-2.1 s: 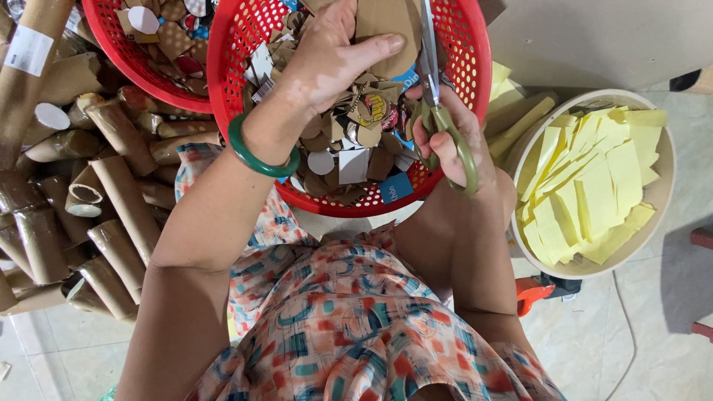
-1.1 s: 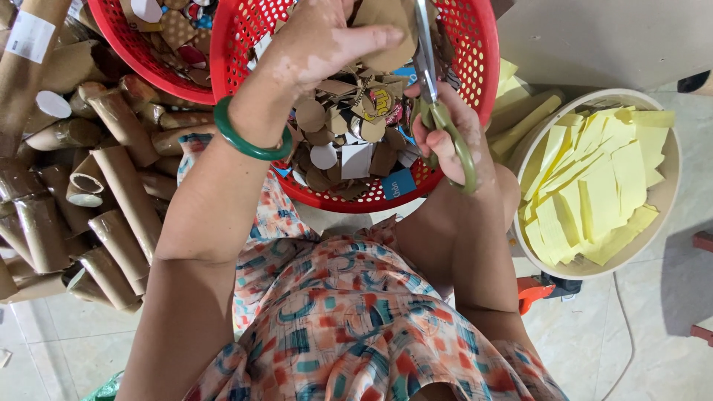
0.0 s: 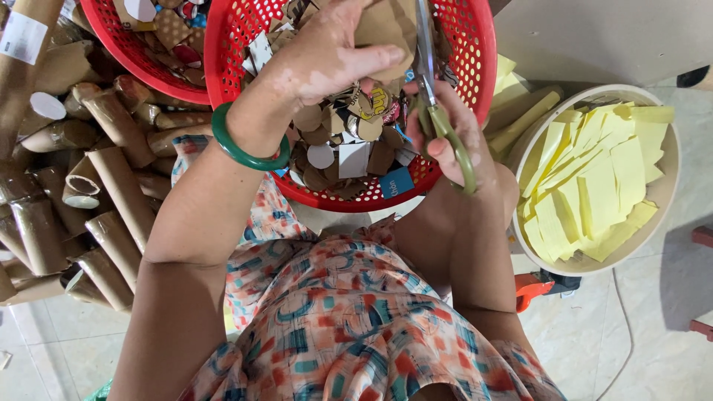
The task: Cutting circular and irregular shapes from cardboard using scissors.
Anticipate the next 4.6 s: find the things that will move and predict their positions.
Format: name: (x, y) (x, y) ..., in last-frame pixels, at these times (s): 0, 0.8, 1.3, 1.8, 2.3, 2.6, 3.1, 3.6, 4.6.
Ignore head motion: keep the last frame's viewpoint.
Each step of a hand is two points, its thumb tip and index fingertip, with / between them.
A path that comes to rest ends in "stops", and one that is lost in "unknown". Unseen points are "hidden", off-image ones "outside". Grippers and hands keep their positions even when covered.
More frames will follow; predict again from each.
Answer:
green-handled scissors: (429, 98) (429, 94) (430, 96) (429, 94) (423, 97) (428, 98) (435, 90) (453, 89) (445, 82)
left hand: (398, 54)/outside (399, 24)/(406, 8) (396, 34)/(405, 19) (400, 44)/(406, 11) (398, 53)/(404, 26) (390, 48)/(394, 26) (384, 38)/(386, 41) unknown
right hand: (438, 154)/(408, 90) (437, 141)/(407, 82) (437, 137)/(408, 101) (443, 151)/(409, 73) (425, 155)/(407, 80) (429, 143)/(406, 97) (439, 124)/(413, 90) (455, 120)/(430, 81) (450, 122)/(426, 59)

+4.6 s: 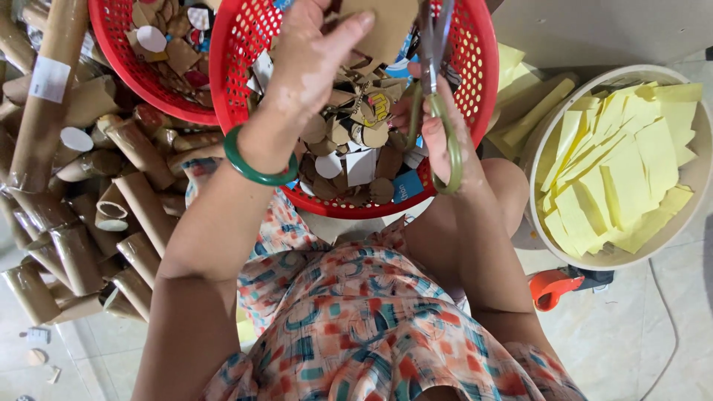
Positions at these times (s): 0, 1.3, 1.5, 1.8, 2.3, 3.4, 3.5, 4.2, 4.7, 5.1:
green-handled scissors: (430, 87) (429, 96) (427, 93) (420, 96) (427, 95) (428, 93) (427, 93) (424, 99) (422, 98) (418, 98)
brown cardboard piece: (379, 22) (373, 35) (368, 35) (372, 41) (389, 44) (385, 32) (384, 32) (372, 40) stops
left hand: (365, 20)/outside (372, 38)/outside (368, 30)/outside (375, 35)/(376, 3) (388, 38)/(389, 18) (394, 44)/(387, 4) (393, 43)/(389, 1) (381, 50)/(386, 15) (386, 54)/(395, 16) (381, 46)/(387, 22)
right hand: (433, 126)/(414, 66) (431, 141)/(407, 97) (438, 147)/(405, 78) (424, 151)/(400, 82) (429, 149)/(409, 78) (432, 143)/(404, 83) (433, 143)/(405, 86) (434, 151)/(402, 97) (436, 150)/(399, 89) (432, 154)/(400, 92)

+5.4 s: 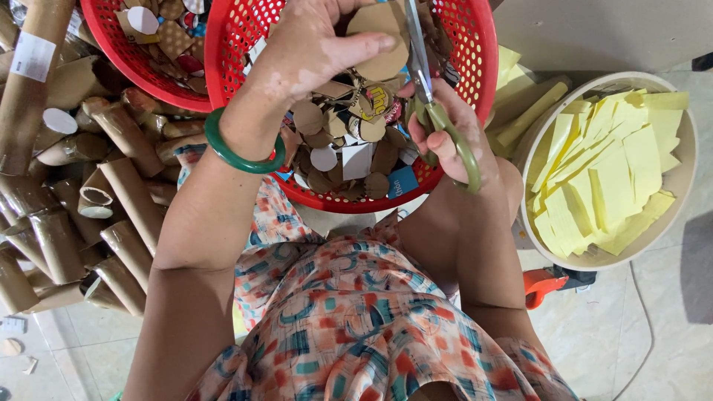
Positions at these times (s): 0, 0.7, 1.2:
left hand: (384, 44)/(391, 13) (390, 44)/(396, 20) (386, 46)/(393, 32)

